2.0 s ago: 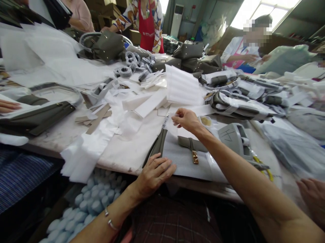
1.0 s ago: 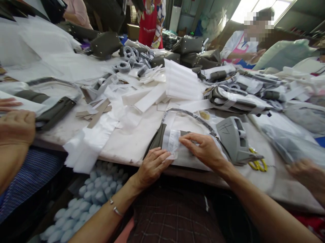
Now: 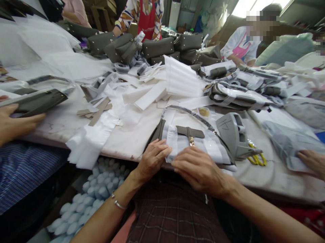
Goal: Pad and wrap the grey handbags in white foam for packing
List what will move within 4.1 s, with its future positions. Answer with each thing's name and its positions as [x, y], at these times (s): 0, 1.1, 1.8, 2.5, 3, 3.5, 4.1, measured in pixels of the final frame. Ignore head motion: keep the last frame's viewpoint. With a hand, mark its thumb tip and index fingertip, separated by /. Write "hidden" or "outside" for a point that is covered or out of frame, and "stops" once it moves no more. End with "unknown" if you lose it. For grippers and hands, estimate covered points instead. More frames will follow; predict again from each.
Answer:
grey handbag wrapped in white foam: [189, 142] [190, 138] [186, 139] [185, 136] [185, 136] [187, 139] [188, 140]
white wrapping strip: [171, 143] [165, 164] [172, 146] [169, 138] stops
left hand: [164, 155]/[173, 150] [166, 146]/[174, 143] [165, 159]/[170, 152] [171, 156]/[166, 134] [172, 154]/[168, 135] [168, 147]/[173, 141] [173, 158]/[177, 149]
right hand: [176, 168]/[171, 167] [170, 176]/[158, 176] [177, 152]/[168, 149] [173, 141]/[170, 141] [171, 139]/[168, 140] [170, 137]/[171, 141] [176, 133]/[174, 126]

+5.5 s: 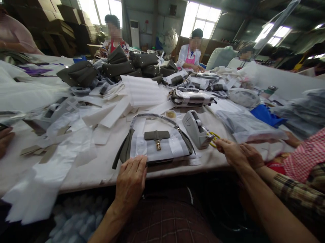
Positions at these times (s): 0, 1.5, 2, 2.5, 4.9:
left hand: [144, 166]/[148, 158] [147, 172]/[147, 164] unknown

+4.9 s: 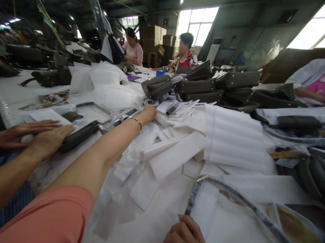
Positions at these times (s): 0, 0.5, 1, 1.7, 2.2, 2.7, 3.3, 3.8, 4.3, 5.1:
grey handbag wrapped in white foam: hidden hidden [230, 239] [231, 240] [232, 242] outside outside stops
brown hang tag with string: hidden hidden hidden [150, 114] [151, 105] [152, 96] [169, 197] [157, 208] outside outside
left hand: [157, 117]/[155, 114] [158, 119]/[156, 116] [153, 102]/[150, 101] [160, 110]/[158, 107] [160, 119]/[158, 116] [155, 94]/[152, 91] [176, 171]/[171, 169] [158, 166]/[149, 170] outside/[149, 241] outside

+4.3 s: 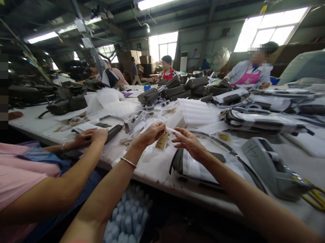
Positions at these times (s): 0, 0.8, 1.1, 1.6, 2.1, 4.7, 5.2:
brown hang tag with string: [162, 140] [182, 160] [190, 163] [199, 170] [174, 189] [179, 138] [178, 132]
left hand: [168, 124]/[164, 128] [190, 144]/[185, 146] [193, 145]/[189, 148] [205, 159]/[204, 168] [190, 170]/[191, 184] unknown
right hand: [175, 133]/[175, 129] [188, 156]/[185, 158] [194, 155]/[193, 157] [206, 154]/[203, 152] [205, 189]/[206, 192] [179, 136]/[178, 133] [180, 134]/[180, 135]

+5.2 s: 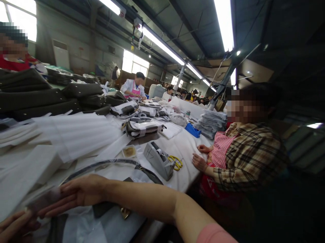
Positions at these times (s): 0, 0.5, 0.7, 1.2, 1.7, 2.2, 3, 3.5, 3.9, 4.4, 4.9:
grey handbag wrapped in white foam: [107, 219] [107, 219] [107, 219] [107, 219] [107, 219] [107, 219] [107, 219] [116, 229] outside outside [126, 242]
brown hang tag with string: [43, 201] [40, 215] [40, 218] [59, 206] [43, 214] [32, 229] outside outside outside outside outside
small white foam piece: hidden hidden hidden hidden hidden hidden hidden hidden [81, 180] [81, 180] [92, 174]
right hand: [53, 200]/[50, 206] [42, 212]/[48, 209] [40, 220]/[52, 217] [52, 218]/[57, 215] [44, 214]/[54, 207] [43, 212]/[43, 209] [67, 191]/[66, 186] [85, 187]/[84, 180] [90, 199]/[88, 198] [90, 204]/[86, 205] [90, 203]/[86, 207]

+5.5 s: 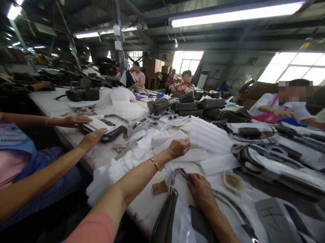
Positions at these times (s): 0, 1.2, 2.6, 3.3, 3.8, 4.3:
grey handbag wrapped in white foam: [198, 226] hidden outside outside outside outside
coiled strap in plastic wrap: hidden [159, 110] [188, 188] [191, 184] stops
left hand: [189, 147]/[189, 147] [160, 113]/[159, 111] [182, 172]/[189, 168] [190, 179]/[189, 173] [187, 175]/[188, 175] [187, 174]/[190, 174]

